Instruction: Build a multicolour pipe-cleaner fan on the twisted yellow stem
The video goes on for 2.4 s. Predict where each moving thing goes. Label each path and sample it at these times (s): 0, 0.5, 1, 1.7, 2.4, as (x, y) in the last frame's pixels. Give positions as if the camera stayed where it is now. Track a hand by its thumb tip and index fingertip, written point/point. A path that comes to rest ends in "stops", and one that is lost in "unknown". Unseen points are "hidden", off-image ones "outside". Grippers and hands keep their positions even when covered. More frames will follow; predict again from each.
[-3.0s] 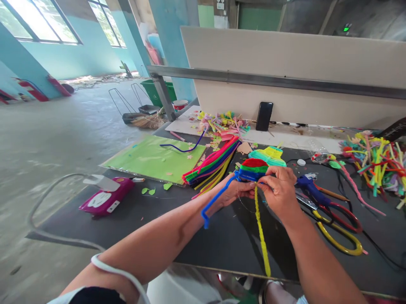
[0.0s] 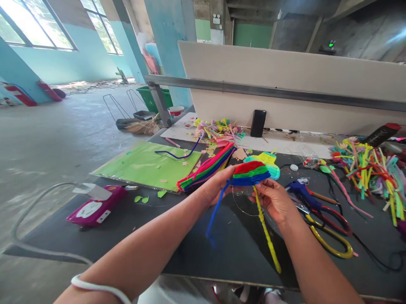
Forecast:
multicolour pipe-cleaner fan with yellow stem: (251, 176) (243, 170) (252, 174) (262, 169) (262, 176)
right hand: (256, 186)/(259, 185) (261, 182)/(254, 177) (256, 185)/(259, 182) (258, 184)/(260, 182) (258, 184)/(260, 186)

